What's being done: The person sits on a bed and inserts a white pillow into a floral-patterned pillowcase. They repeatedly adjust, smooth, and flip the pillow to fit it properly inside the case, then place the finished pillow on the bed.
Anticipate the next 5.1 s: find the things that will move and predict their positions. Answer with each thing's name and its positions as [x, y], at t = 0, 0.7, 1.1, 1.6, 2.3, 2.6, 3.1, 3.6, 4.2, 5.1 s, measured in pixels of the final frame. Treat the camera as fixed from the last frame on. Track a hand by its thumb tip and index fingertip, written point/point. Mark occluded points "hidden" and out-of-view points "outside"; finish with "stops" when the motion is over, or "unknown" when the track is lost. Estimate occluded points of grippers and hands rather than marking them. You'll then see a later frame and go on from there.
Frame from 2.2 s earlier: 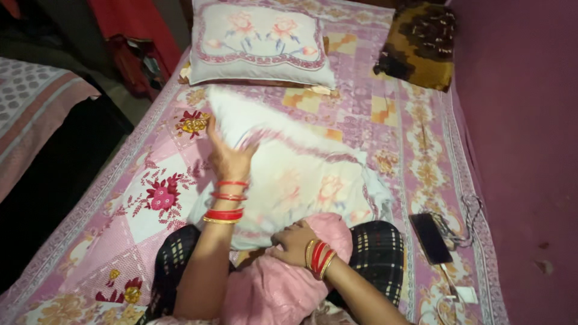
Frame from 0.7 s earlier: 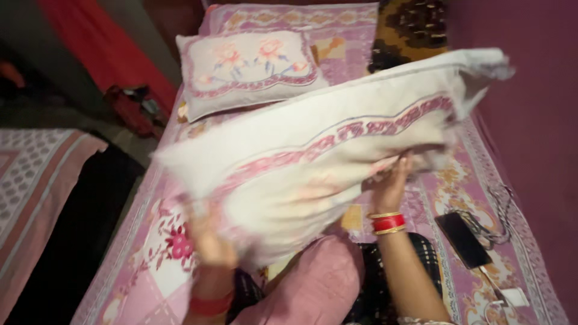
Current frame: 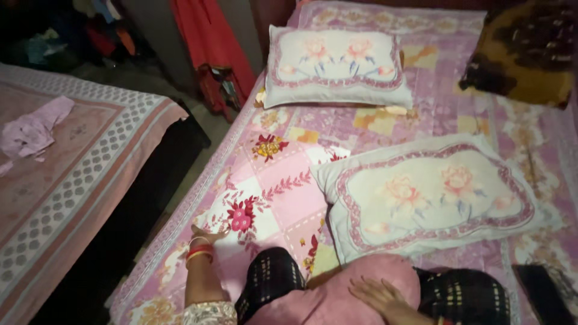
white pillow with rose-print case: [429, 197] [429, 197] [429, 197] [428, 199] [391, 223] [384, 221] [376, 222] [380, 214] [421, 172] [392, 180]
pink bolster pillow: [343, 298] [342, 282] [258, 215] [238, 220] [232, 208] stops
pink checked floral pillowcase: [266, 208] [240, 209] [278, 174] stops
left hand: [226, 232]/[189, 225] [190, 227]/[158, 226] [181, 286]/[156, 273] [230, 258]/[199, 240] [316, 253]/[294, 228] [347, 241]/[332, 207] [357, 208]/[339, 173] [395, 189]/[393, 170] [390, 197]/[382, 156] [376, 203]/[376, 165]
right hand: [370, 304]/[357, 278] [368, 299]/[363, 272] [276, 221]/[265, 206] [367, 251]/[370, 233] [383, 240]/[378, 253] [369, 286]/[371, 290] [436, 224]/[461, 206] [463, 232]/[476, 228] [479, 169]/[492, 145] [432, 191]/[427, 176]

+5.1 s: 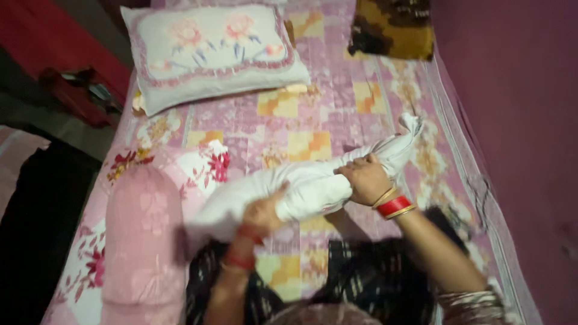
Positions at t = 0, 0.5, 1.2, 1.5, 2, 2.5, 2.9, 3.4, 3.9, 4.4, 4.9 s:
white pillow with rose-print case: [307, 188] [305, 240] [302, 241] [297, 239] [301, 221] [278, 216] [273, 208] [276, 225] [289, 221] [299, 206] [300, 185]
left hand: [295, 223]/[286, 179] [293, 252]/[302, 192] [290, 229]/[289, 211] [301, 248]/[291, 201] [306, 201]/[305, 189] [262, 200]/[265, 182] [258, 208]/[255, 183] [257, 229]/[241, 194] [218, 203]/[225, 177] [264, 235]/[245, 208] [265, 217]/[255, 200]
right hand: [345, 191]/[338, 176] [333, 238]/[332, 216] [323, 214]/[319, 192] [345, 215]/[344, 191] [375, 197]/[350, 168] [324, 188]/[313, 180] [278, 186]/[276, 172] [317, 253]/[308, 209] [365, 181]/[367, 168] [349, 201]/[350, 186] [292, 176]/[296, 155]

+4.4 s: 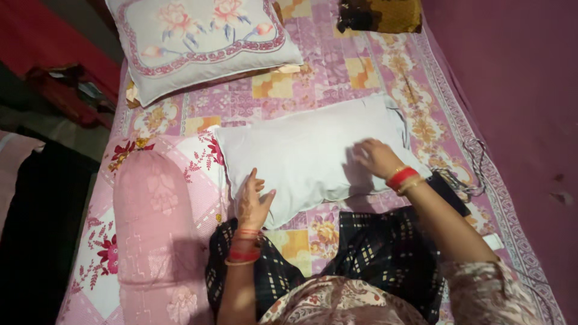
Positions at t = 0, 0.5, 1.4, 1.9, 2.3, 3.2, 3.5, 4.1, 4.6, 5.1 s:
white pillow with rose-print case: [312, 161] [314, 154] [317, 158] [333, 150] [327, 182] [325, 199] [320, 200] [330, 196] [335, 196] [334, 180]
left hand: [275, 196]/[255, 171] [275, 178]/[265, 162] [297, 177]/[277, 156] [294, 161]/[250, 114] [317, 193]/[305, 167] [330, 180]/[316, 163] [315, 189]/[307, 166] [297, 199]/[294, 172] [276, 176]/[266, 165] [261, 172]/[254, 157]
right hand: [356, 161]/[356, 147] [298, 141]/[301, 120] [364, 124]/[393, 123] [401, 148]/[411, 124] [386, 179]/[390, 160] [405, 155]/[378, 125] [343, 170]/[326, 163] [310, 187]/[306, 170] [349, 162]/[322, 135] [282, 213]/[276, 173]

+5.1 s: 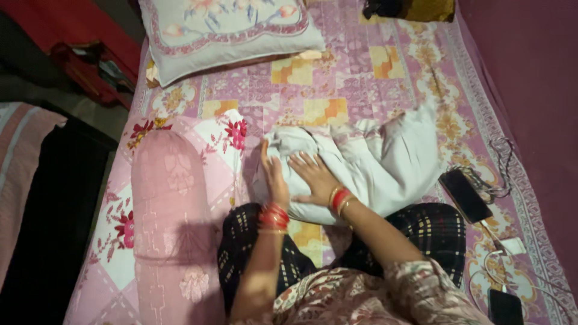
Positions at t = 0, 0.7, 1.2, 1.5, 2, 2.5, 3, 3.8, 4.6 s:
white pillow with rose-print case: [348, 172] [336, 140] [333, 118] [332, 134] [336, 141] [323, 166] [322, 130] [319, 162] [312, 158]
left hand: [276, 161]/[269, 146] [315, 138]/[290, 126] [299, 168]/[277, 143] [286, 175]/[253, 165] [278, 158]/[246, 135] [307, 181]/[276, 152] [317, 121]/[294, 99] [315, 197]/[309, 172] [322, 136]/[315, 111]
right hand: [295, 202]/[290, 163] [336, 186]/[335, 150] [330, 126]/[321, 101] [335, 153]/[336, 148] [353, 162]/[361, 143] [353, 214]/[357, 170] [345, 133]/[351, 102] [348, 161]/[353, 168] [333, 112]/[338, 91]

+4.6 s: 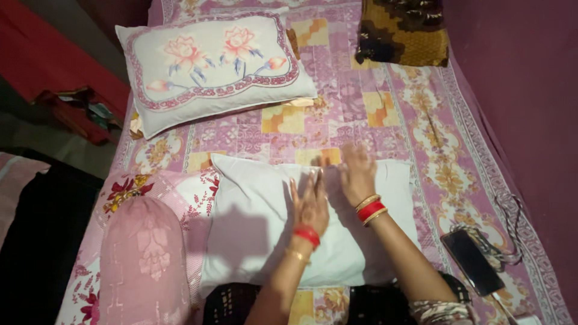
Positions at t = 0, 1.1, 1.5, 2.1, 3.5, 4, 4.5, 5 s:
white pillow with rose-print case: [312, 224] [317, 218] [313, 221] [314, 219] [306, 219] [319, 222] [329, 181] [296, 189]
left hand: [322, 199]/[314, 173] [281, 220]/[260, 202] [264, 221]/[249, 204] [253, 222]/[246, 206] [303, 233]/[296, 213] [327, 271]/[317, 275] [286, 230]/[288, 220] [276, 236]/[256, 238]
right hand: [334, 171]/[339, 148] [301, 161]/[305, 148] [278, 163]/[283, 148] [261, 167]/[260, 161] [330, 186]/[342, 163] [346, 204]/[363, 191] [306, 255]/[310, 237] [360, 221]/[375, 212]

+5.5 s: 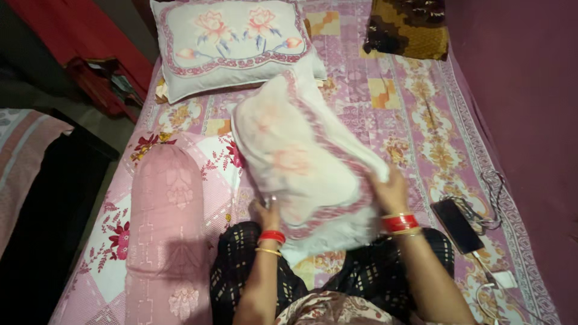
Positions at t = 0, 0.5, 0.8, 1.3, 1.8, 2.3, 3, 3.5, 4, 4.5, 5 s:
white pillow with rose-print case: [303, 158] [301, 153] [289, 151] [291, 158] [315, 166] [319, 163] [315, 162] [318, 155] [302, 183] [299, 184] [300, 173]
left hand: [270, 192]/[256, 192] [282, 208]/[271, 209] [282, 194]/[289, 194] [284, 197]/[267, 195] [269, 192]/[257, 196] [266, 194]/[258, 195] [266, 194]/[259, 191] [266, 194]/[258, 190] [252, 192]/[262, 188] [267, 190]/[262, 192] [266, 189]/[250, 192]
right hand: [365, 176]/[376, 170] [365, 168]/[375, 161] [325, 183]/[334, 177] [329, 179]/[336, 179] [320, 231]/[321, 221] [312, 246]/[311, 221] [315, 253]/[313, 232] [320, 225]/[321, 216] [314, 206]/[316, 201] [314, 193]/[317, 167] [315, 190]/[311, 164]

